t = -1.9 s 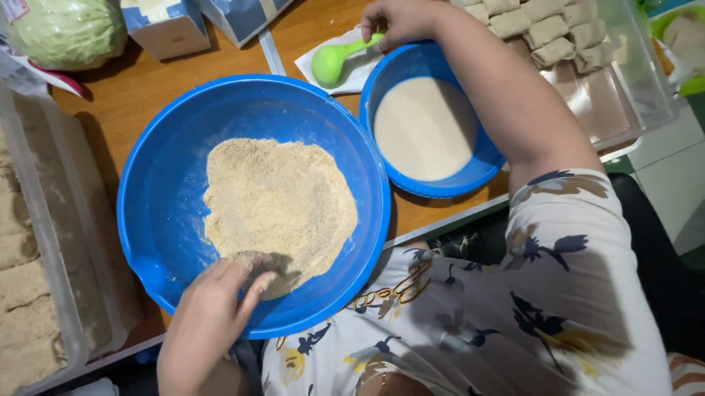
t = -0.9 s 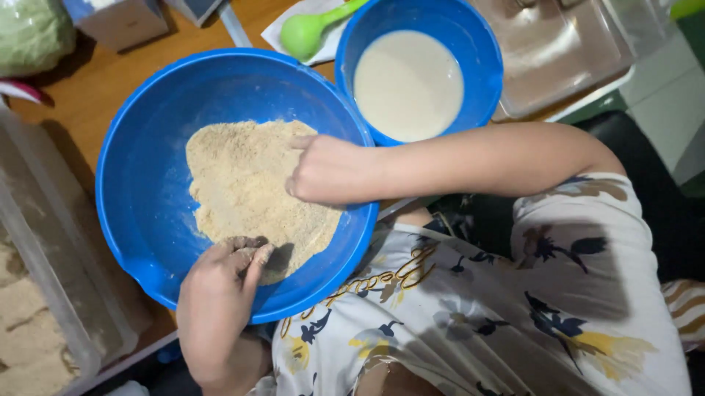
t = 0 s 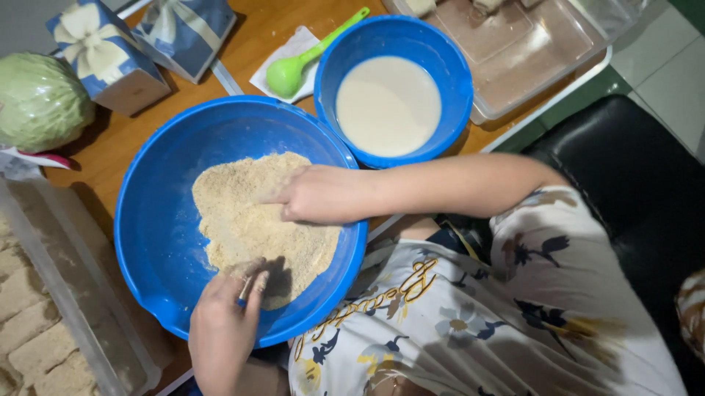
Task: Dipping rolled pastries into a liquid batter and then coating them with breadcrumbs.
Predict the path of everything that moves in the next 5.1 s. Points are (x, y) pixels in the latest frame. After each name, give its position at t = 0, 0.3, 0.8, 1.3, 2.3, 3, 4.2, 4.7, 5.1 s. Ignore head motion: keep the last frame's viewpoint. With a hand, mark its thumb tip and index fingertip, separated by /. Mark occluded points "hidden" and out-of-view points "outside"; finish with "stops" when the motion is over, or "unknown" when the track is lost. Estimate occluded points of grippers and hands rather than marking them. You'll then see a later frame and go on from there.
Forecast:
left hand: (263, 277)/(260, 258) (264, 282)/(250, 257) (259, 294)/(257, 279) (269, 293)/(253, 302) (256, 295)/(256, 277) (237, 307)/(253, 270) (241, 310)/(232, 318) (255, 299)/(250, 286) (241, 303)/(243, 265)
right hand: (300, 219)/(296, 218) (291, 217)/(284, 211) (294, 216)/(273, 218) (296, 233)/(300, 222) (295, 221)/(282, 223) (293, 216)/(267, 218) (298, 210)/(316, 201) (287, 213)/(271, 213) (290, 216)/(271, 218)

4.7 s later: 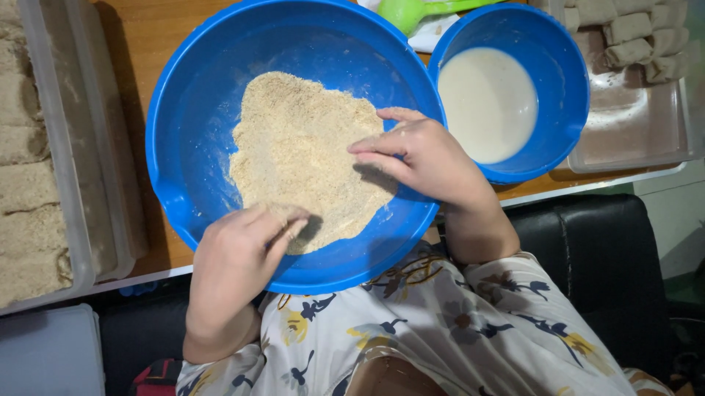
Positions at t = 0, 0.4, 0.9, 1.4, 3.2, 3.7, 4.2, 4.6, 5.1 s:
rolled pastry: hidden hidden hidden hidden hidden hidden (548, 12) (466, 101) (452, 101)
left hand: (300, 229)/(300, 214) (285, 226)/(307, 191) (311, 238)/(309, 225) (272, 231)/(307, 182) unknown
right hand: (365, 158)/(350, 150) (368, 162)/(349, 155) (372, 164)/(350, 159) (371, 162)/(349, 151) (572, 44)/(564, 43) unknown

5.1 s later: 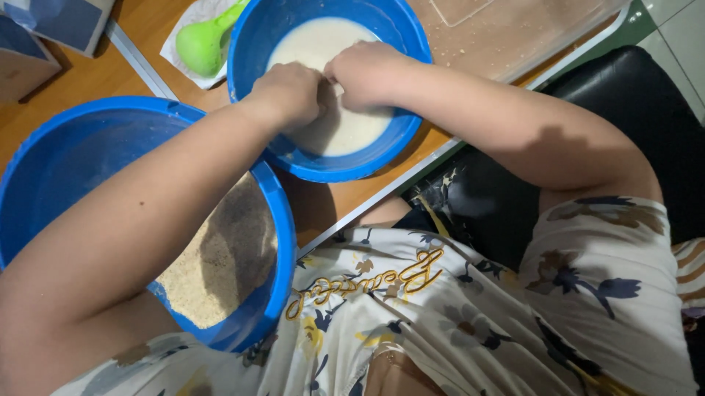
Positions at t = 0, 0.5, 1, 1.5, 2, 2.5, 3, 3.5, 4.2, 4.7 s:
rolled pastry: (328, 92) (318, 76) (268, 43) (300, 64) (279, 86) outside (27, 310) (0, 297) stops
left hand: (319, 104)/(319, 97) (311, 90)/(301, 70) (304, 44)/(296, 20) (339, 56)/(333, 24) (332, 66)/(323, 37) (177, 157)/(170, 134) (183, 215)/(181, 207) (171, 195)/(140, 184) (150, 149)/(150, 148) (137, 196)/(131, 176)
right hand: (349, 100)/(333, 83) (338, 83)/(336, 64) (325, 23)/(328, 1) (343, 34)/(339, 1) (340, 46)/(333, 15) (208, 142)/(191, 116) (203, 198)/(193, 185) (188, 171)/(177, 144) (138, 147)/(140, 156) (144, 174)/(132, 170)

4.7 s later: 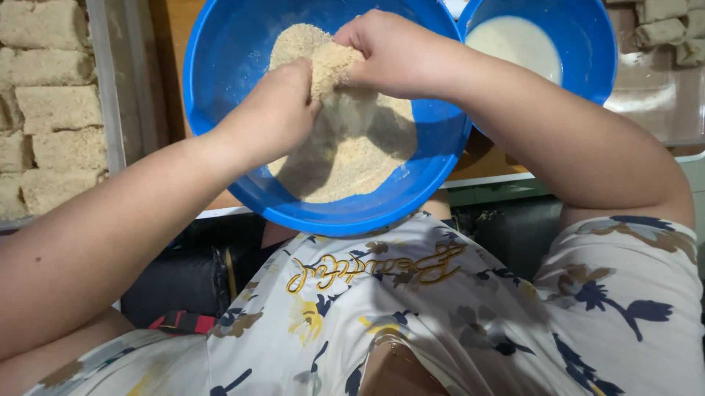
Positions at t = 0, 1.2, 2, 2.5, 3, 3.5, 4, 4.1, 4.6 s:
rolled pastry: (345, 119) (345, 119) (345, 119) (345, 119) (345, 119) (345, 119) (345, 119) (345, 119) (345, 136)
left hand: (320, 99)/(322, 80) (318, 89)/(288, 66) (315, 96)/(289, 111) (328, 94)/(304, 113) (334, 89)/(318, 106) (319, 35)/(326, 69) (319, 35)/(287, 54) (317, 31)/(301, 50) (326, 77)/(333, 60)
right hand: (343, 85)/(332, 76) (351, 78)/(346, 50) (355, 85)/(365, 95) (346, 97)/(348, 113) (334, 90)/(328, 107) (342, 66)/(336, 76) (325, 40)/(325, 59) (314, 38)/(299, 60) (347, 90)/(334, 66)

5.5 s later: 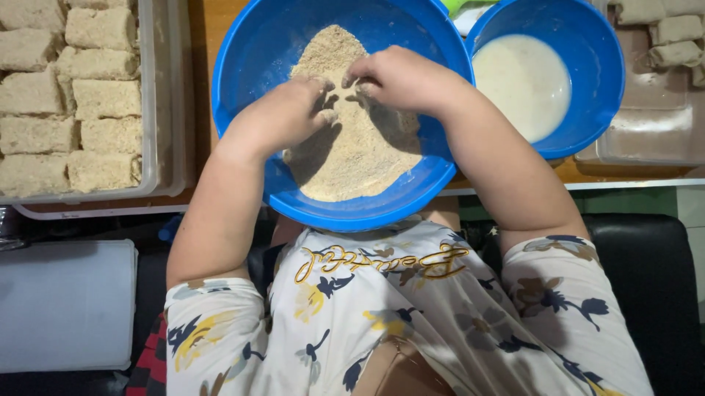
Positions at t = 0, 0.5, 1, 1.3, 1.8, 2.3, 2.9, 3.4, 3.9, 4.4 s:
left hand: (331, 116)/(330, 86) (300, 99)/(303, 93) (308, 91)/(307, 88) (319, 91)/(315, 87) (319, 90)/(315, 89) (326, 93)/(316, 88) (322, 97)/(312, 91) (317, 90)/(309, 93) (314, 75)/(300, 53) (318, 85)/(307, 67)
right hand: (367, 88)/(346, 80) (333, 144)/(314, 80) (337, 155)/(320, 109) (339, 125)/(323, 69) (336, 136)/(326, 95) (361, 45)/(368, 66) (342, 42)/(353, 48) (346, 157)/(342, 141) (346, 99)/(334, 95) (366, 87)/(332, 77)

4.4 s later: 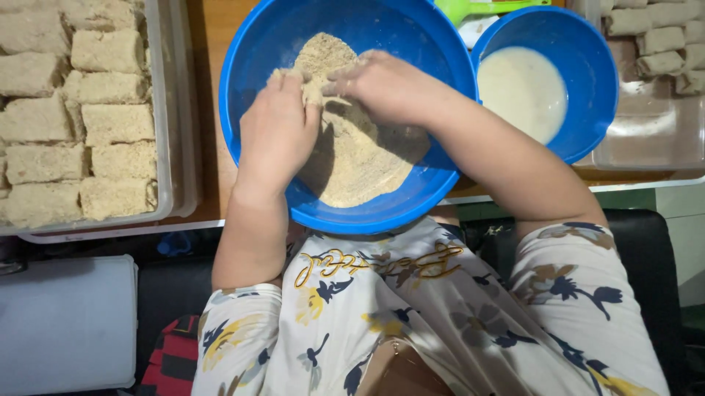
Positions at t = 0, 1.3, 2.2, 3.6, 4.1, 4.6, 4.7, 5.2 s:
rolled pastry: hidden hidden (362, 114) (352, 108) (353, 100) (347, 96) (338, 85) (371, 70)
left hand: (315, 99)/(303, 81) (322, 128)/(314, 119) (346, 135)/(334, 123) (321, 118)/(313, 114) (323, 117)/(311, 113) (325, 119)/(313, 99) (333, 119)/(317, 85) (349, 98)/(357, 62)
right hand: (361, 99)/(328, 90) (354, 117)/(343, 111) (385, 132)/(362, 102) (367, 119)/(354, 95) (357, 110)/(346, 82) (349, 104)/(338, 79) (342, 96)/(337, 69) (385, 87)/(381, 50)

